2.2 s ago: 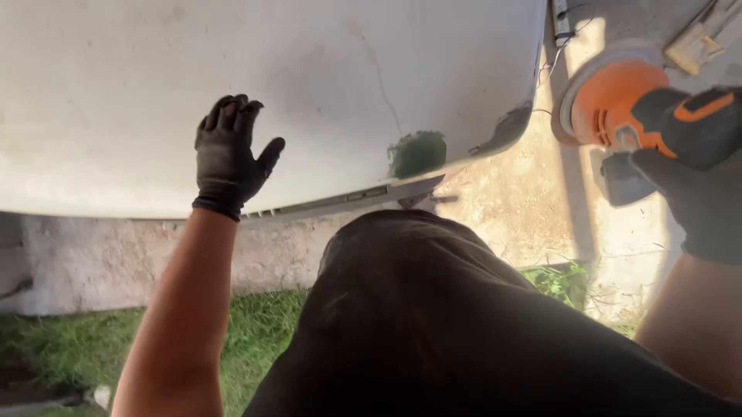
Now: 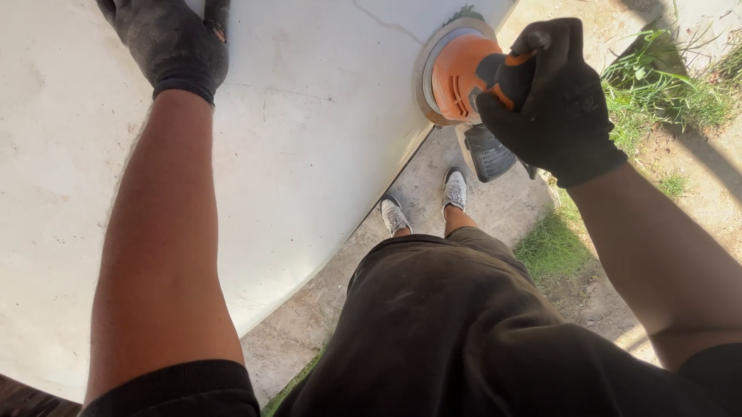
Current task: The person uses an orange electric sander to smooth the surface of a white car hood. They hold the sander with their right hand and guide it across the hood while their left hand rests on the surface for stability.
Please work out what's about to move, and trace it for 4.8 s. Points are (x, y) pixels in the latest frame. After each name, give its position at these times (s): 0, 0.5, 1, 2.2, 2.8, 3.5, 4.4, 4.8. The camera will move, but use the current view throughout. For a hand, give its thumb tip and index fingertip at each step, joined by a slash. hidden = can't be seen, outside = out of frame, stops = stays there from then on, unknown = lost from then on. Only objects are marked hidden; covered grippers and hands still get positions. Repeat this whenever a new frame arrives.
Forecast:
orange electric sander: (481, 81) (510, 25) (495, 54) (518, 67) (520, 62) (478, 64) (510, 61) (534, 36)
right hand: (494, 92)/(525, 53) (523, 34)/(540, 7) (501, 79)/(539, 24) (541, 121)/outside (552, 107)/outside (489, 83)/(515, 53) (513, 85)/(552, 45) (530, 65)/(569, 20)

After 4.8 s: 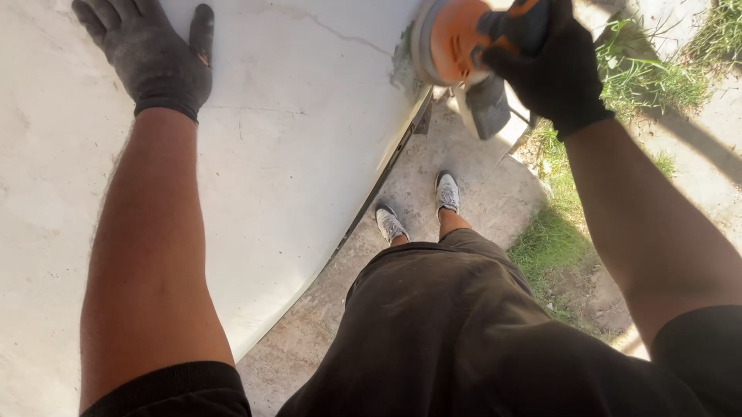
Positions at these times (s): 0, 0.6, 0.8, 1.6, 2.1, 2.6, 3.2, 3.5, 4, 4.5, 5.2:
orange electric sander: (481, 41) (425, 126) (462, 61) (421, 114) (440, 69) (465, 9) (408, 89) (430, 48) (403, 77) (447, 7) (403, 72)
right hand: (482, 67)/(511, 23) (440, 157)/(462, 99) (475, 82)/(509, 39) (443, 137)/(462, 76) (451, 94)/(477, 34) (466, 31)/(498, 19) (420, 105)/(435, 32) (438, 68)/(452, 9) (415, 92)/(434, 6) (450, 26)/outside (412, 76)/outside

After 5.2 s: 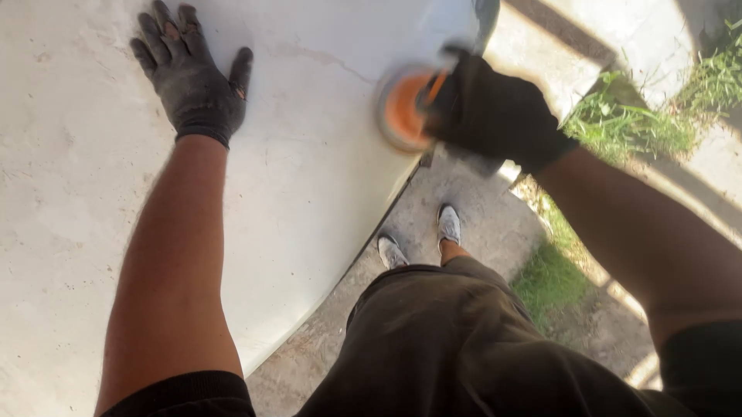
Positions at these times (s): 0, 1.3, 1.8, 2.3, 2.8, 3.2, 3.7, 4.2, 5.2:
orange electric sander: (423, 108) (471, 43) (463, 68) (411, 115) (423, 107) (419, 125) (447, 79) (455, 56) (424, 145)
left hand: (246, 42)/outside (247, 43)/(183, 6) (245, 42)/(182, 7) (245, 43)/(180, 2) (247, 45)/(184, 15) stops
right hand: (432, 112)/(459, 44) (470, 49)/(488, 45) (464, 69)/(490, 56) (425, 126)/(442, 59) (440, 108)/(467, 62) (434, 134)/(457, 78) (453, 75)/(476, 61) (460, 55)/(479, 59) (443, 156)/(434, 136)

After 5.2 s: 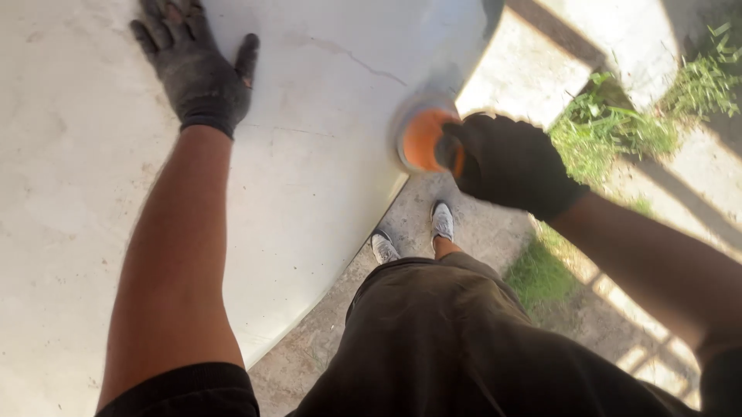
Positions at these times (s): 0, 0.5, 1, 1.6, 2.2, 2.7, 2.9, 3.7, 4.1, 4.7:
orange electric sander: (437, 141) (473, 60) (482, 76) (436, 158) (436, 162) (438, 156) (508, 67) (429, 166) (453, 141) (437, 148)
left hand: (256, 37)/outside (253, 31)/(190, 2) (254, 32)/outside (251, 31)/outside stops
right hand: (456, 152)/(447, 133) (473, 75)/(483, 51) (487, 85)/(506, 46) (447, 196)/(452, 137) (459, 193)/(470, 121) (459, 179)/(464, 150) (505, 88)/(524, 62) (458, 187)/(457, 162) (468, 168)/(481, 133) (456, 149)/(464, 142)

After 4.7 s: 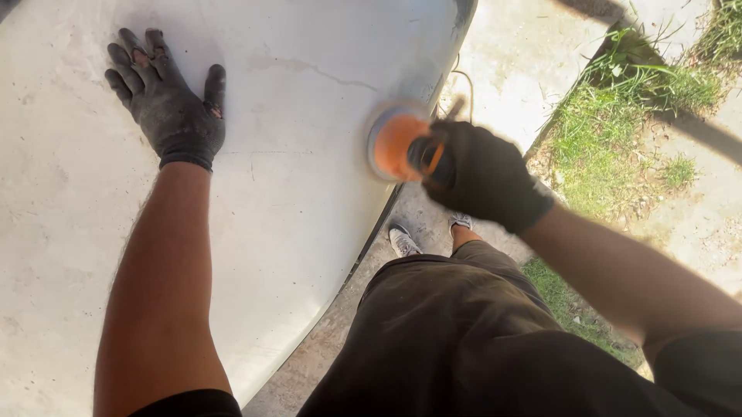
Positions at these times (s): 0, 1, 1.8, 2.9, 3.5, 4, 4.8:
orange electric sander: (414, 149) (420, 158) (436, 62) (447, 85) (436, 107) (432, 102) outside
right hand: (432, 149)/(442, 139) (433, 156)/(440, 145) (442, 74)/(458, 34) (454, 98)/(463, 48) (450, 129)/(469, 64) (448, 103)/(464, 57) outside

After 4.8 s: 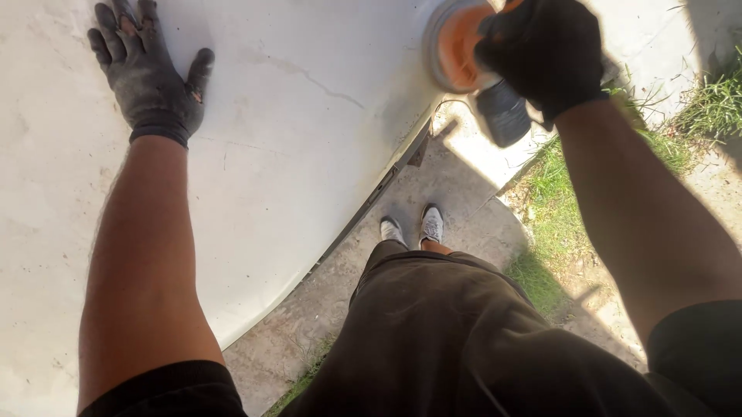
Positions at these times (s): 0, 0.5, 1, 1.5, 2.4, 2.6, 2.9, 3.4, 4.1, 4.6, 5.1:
orange electric sander: (481, 49) (485, 54) (480, 68) (476, 63) (468, 51) outside (474, 26) outside outside outside outside
right hand: (483, 50)/(503, 30) (484, 53)/(498, 58) (479, 68)/(487, 52) (482, 73)/(496, 33) (471, 62)/outside (497, 10)/outside (479, 35)/outside (467, 44)/outside (485, 10)/outside (489, 9)/outside outside

